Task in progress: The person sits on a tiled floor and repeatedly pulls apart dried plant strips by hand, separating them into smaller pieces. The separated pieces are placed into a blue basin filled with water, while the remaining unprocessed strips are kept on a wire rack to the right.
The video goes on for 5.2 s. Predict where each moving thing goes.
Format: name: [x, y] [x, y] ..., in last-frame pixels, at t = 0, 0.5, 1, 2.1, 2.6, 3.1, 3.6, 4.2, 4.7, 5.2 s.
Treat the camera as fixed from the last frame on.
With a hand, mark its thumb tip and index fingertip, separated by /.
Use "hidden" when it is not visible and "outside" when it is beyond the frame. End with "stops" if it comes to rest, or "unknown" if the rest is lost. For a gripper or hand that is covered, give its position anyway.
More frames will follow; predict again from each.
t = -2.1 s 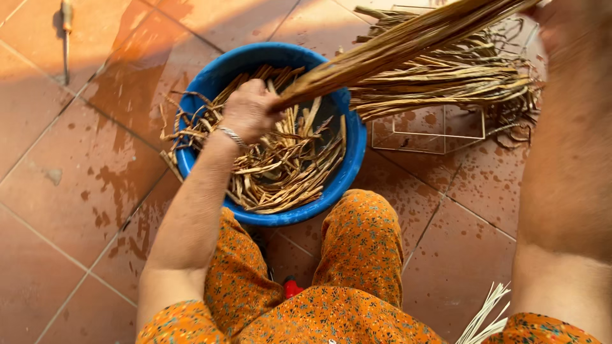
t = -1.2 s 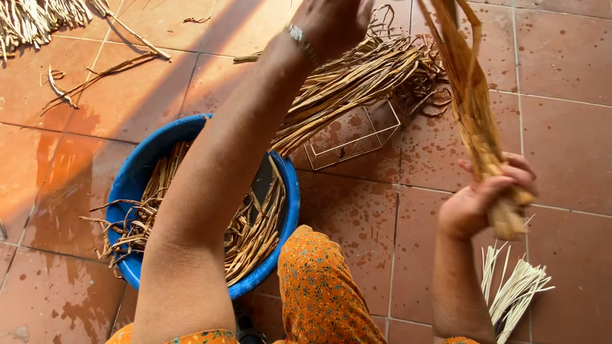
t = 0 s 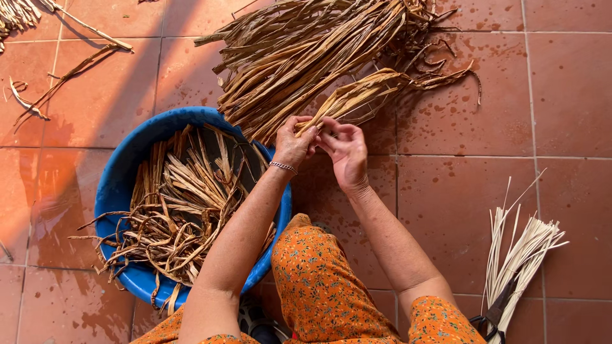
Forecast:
bundle of dried plant strips: [361, 94] [351, 114] [329, 4] hidden hidden hidden hidden hidden hidden hidden
bundle of dried plant strips: hidden hidden hidden hidden hidden hidden [221, 214] [176, 240] [213, 202] [263, 180]
white wire rack: [339, 91] [339, 91] [339, 91] [347, 89] [403, 121] [372, 170] stops
large pile of dried plant strips: [316, 57] [316, 57] [316, 57] [326, 37] [376, 67] [349, 106] stops
left hand: [317, 126]/[313, 118] [287, 152]/[289, 137] [253, 77]/[245, 61] [241, 238]/[244, 234] [246, 230]/[247, 226] [265, 208]/[261, 207] [220, 222]/[222, 223] [165, 223]/[180, 219] [207, 224]/[220, 234] [234, 237]/[238, 238]
right hand: [342, 144]/[343, 128] [437, 71]/[415, 69] outside [339, 121]/[350, 117] [400, 150]/[408, 144] [313, 188]/[313, 175] [212, 189]/[222, 194] [156, 201]/[156, 213] [205, 136]/[200, 150] [286, 80]/[281, 88]

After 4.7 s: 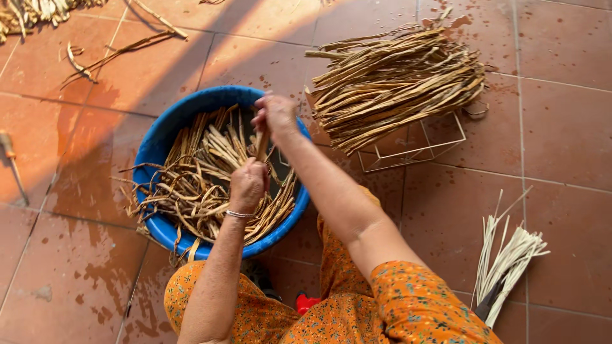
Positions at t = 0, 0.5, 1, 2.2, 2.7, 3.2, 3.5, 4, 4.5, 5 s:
bundle of dried plant strips: [261, 148] [304, 142] [291, 141] [295, 123] [323, 128] [287, 146] [297, 155] [292, 130] [290, 130] [291, 118]
left hand: [256, 162]/[264, 174] [276, 179]/[277, 183] [260, 165]/[267, 172] [282, 148]/[288, 151] [278, 177]/[281, 182] [220, 191]/[224, 196] [207, 177]/[209, 179] [302, 178]/[305, 169] [297, 174]/[300, 170] [296, 172]/[295, 169]
right hand: [265, 94]/[257, 105] [336, 67]/[330, 72] [326, 60]/[320, 68] [316, 58]/[316, 64] [383, 49]/[378, 56] [312, 98]/[315, 99] [300, 81]/[295, 86] [296, 68]/[289, 74] [292, 66]/[288, 57] [287, 71]/[283, 73]

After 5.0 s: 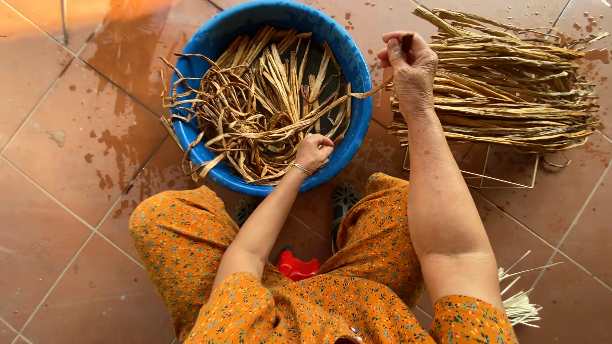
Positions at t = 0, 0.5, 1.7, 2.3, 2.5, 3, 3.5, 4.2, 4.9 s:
bundle of dried plant strips: [365, 94] [337, 97] [384, 121] [400, 124] [397, 120] [390, 114] [380, 121] [320, 119] [329, 93]
left hand: [332, 147]/[332, 143] [329, 67]/[326, 56] [335, 149]/[335, 154] [286, 166]/[287, 166] [278, 165]/[281, 163] [297, 148]/[303, 148] [279, 147]/[280, 148] [309, 86]/[316, 84] [321, 100]/[322, 105]
right hand: [389, 40]/[383, 39] [335, 64]/[325, 56] [478, 48]/[465, 47] [559, 58]/[546, 53] [559, 47]/[542, 56] [483, 41]/[465, 41] [405, 49]/[399, 57] [316, 70]/[301, 70] [338, 53]/[332, 62]

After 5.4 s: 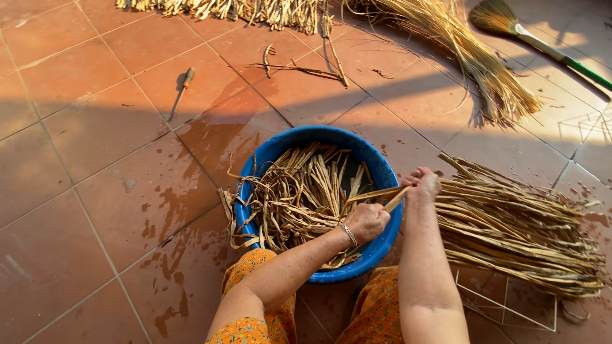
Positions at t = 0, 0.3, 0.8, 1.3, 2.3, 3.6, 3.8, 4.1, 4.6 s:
bundle of dried plant strips: [390, 198] [404, 210] [408, 218] [415, 230] [421, 189] [357, 205] [371, 194] [371, 197] [366, 197]
left hand: [385, 214]/[381, 221] [374, 231]/[369, 236] [349, 251]/[343, 257] [336, 256]/[331, 257] [350, 247]/[349, 243] [345, 212]/[338, 214] [338, 232]/[330, 231] [327, 231]/[328, 220] [355, 166]/[358, 170]
right hand: [425, 168]/[426, 172] [452, 180]/[454, 181] [485, 199]/[488, 200] [523, 207]/[523, 212] [479, 162]/[472, 160] [379, 151]/[364, 155] [388, 145]/[374, 148] [388, 150]/[384, 147] [362, 158]/[357, 155]

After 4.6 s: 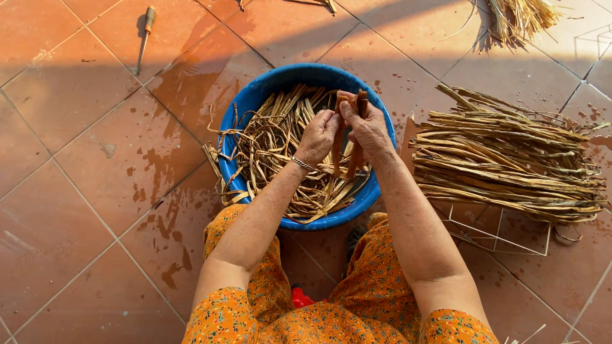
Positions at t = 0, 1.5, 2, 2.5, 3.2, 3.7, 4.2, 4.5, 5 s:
bundle of dried plant strips: [352, 148] [423, 161] [432, 174] [435, 141] [421, 130] [372, 143] [352, 137] [357, 135] [359, 140]
left hand: [338, 115]/[343, 119] [356, 190]/[351, 203] [328, 197]/[324, 204] [325, 173]/[329, 172] [328, 203]/[332, 201] [335, 140]/[337, 138] [341, 115]/[347, 115] [348, 127]/[350, 128] [353, 118]/[360, 127]
right hand: [344, 106]/[340, 103] [514, 132]/[507, 128] [581, 163]/[574, 163] [546, 120]/[522, 119] [478, 94]/[458, 100] [380, 98]/[375, 93] [346, 105]/[338, 98] [373, 86]/[366, 91] [360, 96]/[352, 101]

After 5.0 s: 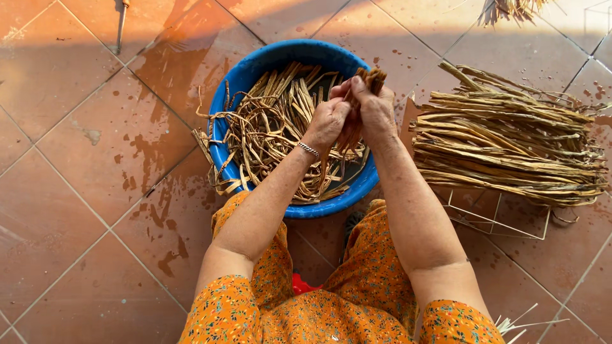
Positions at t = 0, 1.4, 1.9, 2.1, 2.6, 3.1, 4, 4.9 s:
bundle of dried plant strips: [354, 124] [442, 157] [462, 162] [466, 163] [479, 165] [382, 127] [386, 137] [408, 115]
left hand: [347, 101]/[354, 110] [325, 177]/[324, 183] [326, 178]/[320, 160] [364, 192]/[368, 133] [359, 165]/[363, 167] [304, 131]/[307, 118] [306, 161]/[316, 154] [317, 157]/[317, 102]
right hand: [354, 77]/[345, 83] [600, 143]/[591, 147] outside/[606, 151] unknown

